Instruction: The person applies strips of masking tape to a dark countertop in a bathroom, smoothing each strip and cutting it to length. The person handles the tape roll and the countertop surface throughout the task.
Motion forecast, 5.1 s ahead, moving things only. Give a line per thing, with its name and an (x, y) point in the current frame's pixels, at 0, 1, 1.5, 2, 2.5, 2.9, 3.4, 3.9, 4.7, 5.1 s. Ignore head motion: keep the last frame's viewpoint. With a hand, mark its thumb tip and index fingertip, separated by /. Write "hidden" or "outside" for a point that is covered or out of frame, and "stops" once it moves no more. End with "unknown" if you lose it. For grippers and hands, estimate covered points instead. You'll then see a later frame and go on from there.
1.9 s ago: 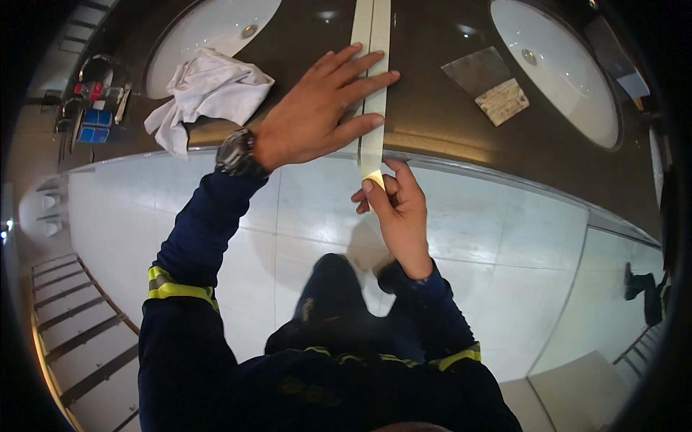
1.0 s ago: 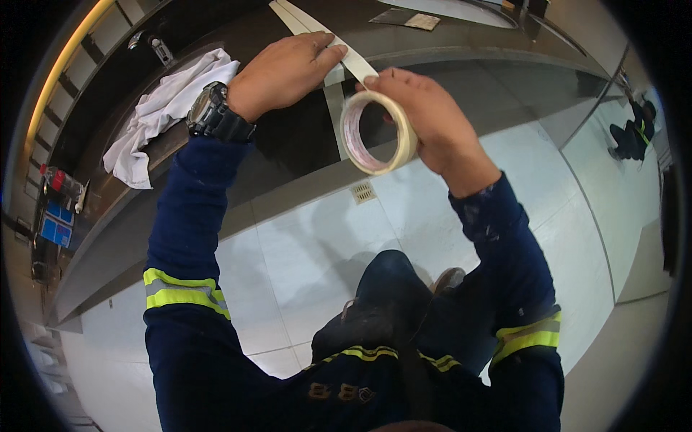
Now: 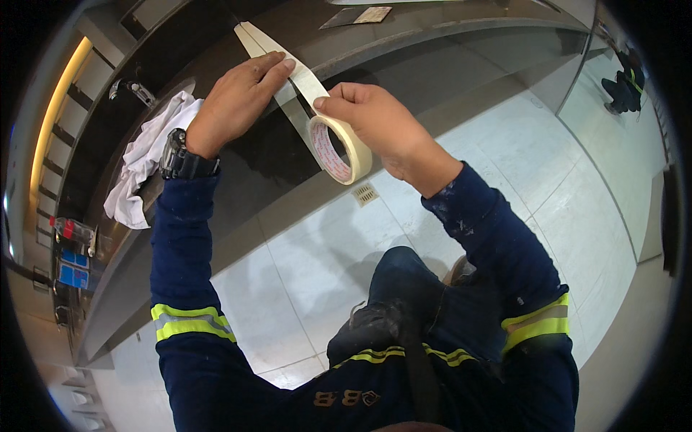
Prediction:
roll of masking tape: (339, 148) (360, 183) (355, 184) (357, 180) (362, 180) (361, 180) (375, 215) (360, 200) (353, 195) (351, 190)
long strip of masking tape: (294, 67) (302, 79) (302, 81) (301, 81) (317, 102) (323, 115) (327, 126) (325, 133) (325, 128) (308, 82)
left hand: (282, 62)/(278, 59) (288, 68)/(284, 58) (320, 89)/(290, 67) (316, 90)/(290, 68) (306, 90)/(291, 74) (302, 90)/(301, 68) (304, 89)/(300, 73) (304, 88)/(299, 74) (292, 85)/(294, 63) (311, 96)/(293, 65)
right hand: (315, 102)/(317, 115) (369, 182)/(366, 150) (362, 183)/(360, 154) (363, 186)/(362, 157) (369, 201)/(374, 162) (363, 215)/(372, 163) (375, 206)/(373, 188) (353, 178)/(348, 186) (344, 169)/(340, 181) (343, 168)/(340, 179)

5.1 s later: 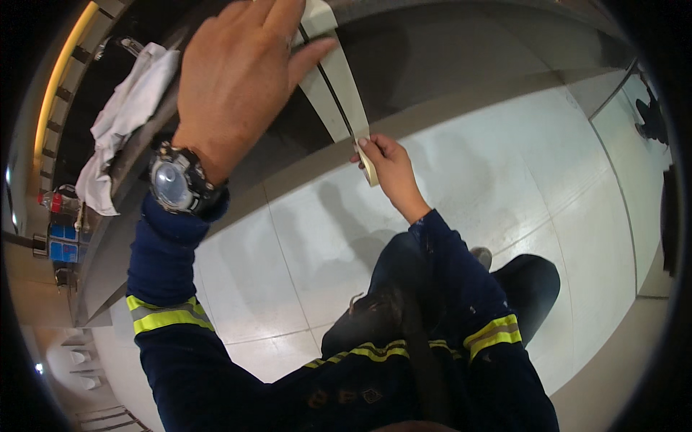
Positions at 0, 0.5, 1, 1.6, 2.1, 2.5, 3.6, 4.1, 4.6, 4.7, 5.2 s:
roll of masking tape: (368, 165) (367, 166) (372, 167) (375, 163) (357, 162) (413, 193) (547, 120) hidden hidden hidden outside
long strip of masking tape: (323, 24) (317, 24) (309, 22) (296, 25) (280, 25) outside stops
left hand: (328, 45)/(303, 2) (314, 43)/(304, 2) (323, 152)/(354, 112) (324, 148)/(363, 128) (313, 152)/(363, 132) (362, 191)/(377, 171) (450, 234)/(423, 209) unknown
right hand: (361, 138)/(356, 150) (358, 144)/(359, 135) (363, 148)/(365, 133) (363, 132)/(361, 127) (360, 131)/(348, 129) (409, 151)/(399, 156) (446, 180)/(435, 180) unknown

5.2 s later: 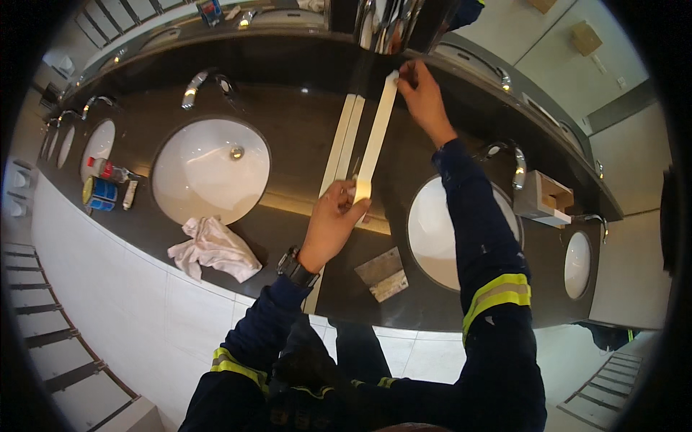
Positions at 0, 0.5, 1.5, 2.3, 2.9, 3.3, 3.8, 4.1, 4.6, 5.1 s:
roll of masking tape: (361, 197) (369, 146) (331, 162) hidden hidden (300, 148) stops
short strip of masking tape: (378, 127) (379, 92) (385, 126) (359, 162) (359, 157) (360, 154) (366, 128) (378, 99) (379, 74) (380, 76)
left hand: (367, 201)/(359, 188) (378, 153)/(370, 142) (333, 164)/(327, 157) (332, 165)/(326, 164) (324, 149)/(317, 151) (321, 155)/(323, 135) (364, 135)/(356, 113) (372, 118)/(369, 105) (373, 104)/(366, 87) (370, 105)/(365, 88)
right hand: (400, 78)/(400, 73) (388, 53)/(383, 39) (433, 97)/(440, 88) (343, 171)/(347, 156) (332, 165)/(340, 164) (368, 128)/(366, 119) (377, 101)/(380, 90) (385, 61)/(395, 49) (397, 45)/(396, 35) (395, 42)/(393, 32)

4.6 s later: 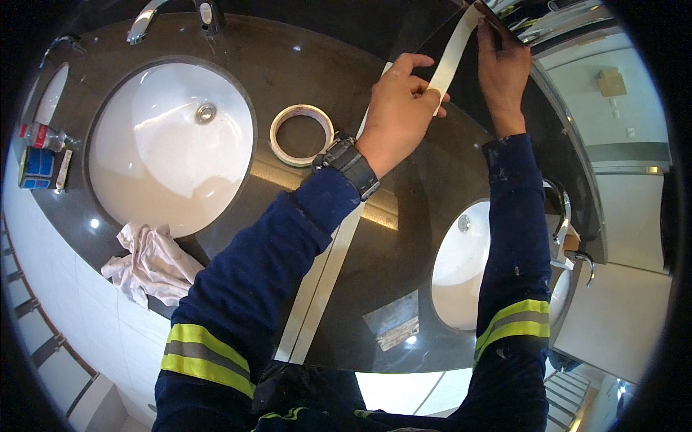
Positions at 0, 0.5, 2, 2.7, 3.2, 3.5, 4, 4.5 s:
right hand: (488, 28)/(489, 15) (485, 22)/(485, 8) (481, 22)/(482, 8) (483, 19)/(486, 9) (485, 18)/(487, 8) (482, 19)/(486, 7) (481, 16)/(486, 11) (477, 14)/(480, 9)

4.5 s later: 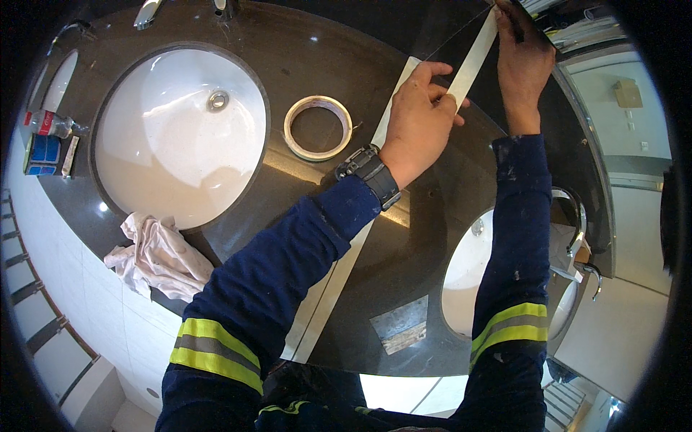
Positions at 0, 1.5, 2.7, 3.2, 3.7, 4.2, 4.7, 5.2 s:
short strip of masking tape: (475, 59) (455, 45) (490, 49) (496, 43) (504, 83) (437, 151) (457, 198) (485, 98)
left hand: (449, 98)/(447, 72) (431, 109)/(424, 94) (481, 82)/(485, 99) (491, 73)/(496, 97) (509, 123)/(503, 140) (441, 163)/(437, 163) (451, 240)/(446, 239) (454, 151)/(454, 160)
right hand: (506, 14)/(509, 8) (443, 65)/(441, 58) (514, 10)/(530, 15) (510, 10)/(520, 15) (524, 34)/(503, 27) (483, 110)/(472, 105) (455, 148)/(436, 132) (521, 55)/(521, 50)

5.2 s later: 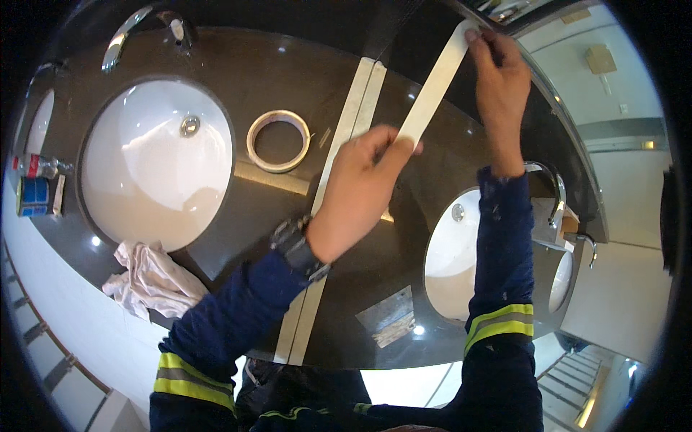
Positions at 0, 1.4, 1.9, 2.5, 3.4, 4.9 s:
short strip of masking tape: (436, 86) (421, 49) (413, 45) (415, 44) (413, 50) (402, 49)
left hand: (408, 143)/(413, 151) (398, 98)/(405, 107) (395, 93)/(401, 102) (391, 95)/(399, 102) (391, 93)/(400, 100) (378, 89)/(372, 74)
right hand: (469, 38)/(470, 33) (447, 6)/(458, 5) (445, 2)/(467, 0) (448, 5)/(474, 1) (451, 10)/(471, 9) (394, 65)/(387, 57)

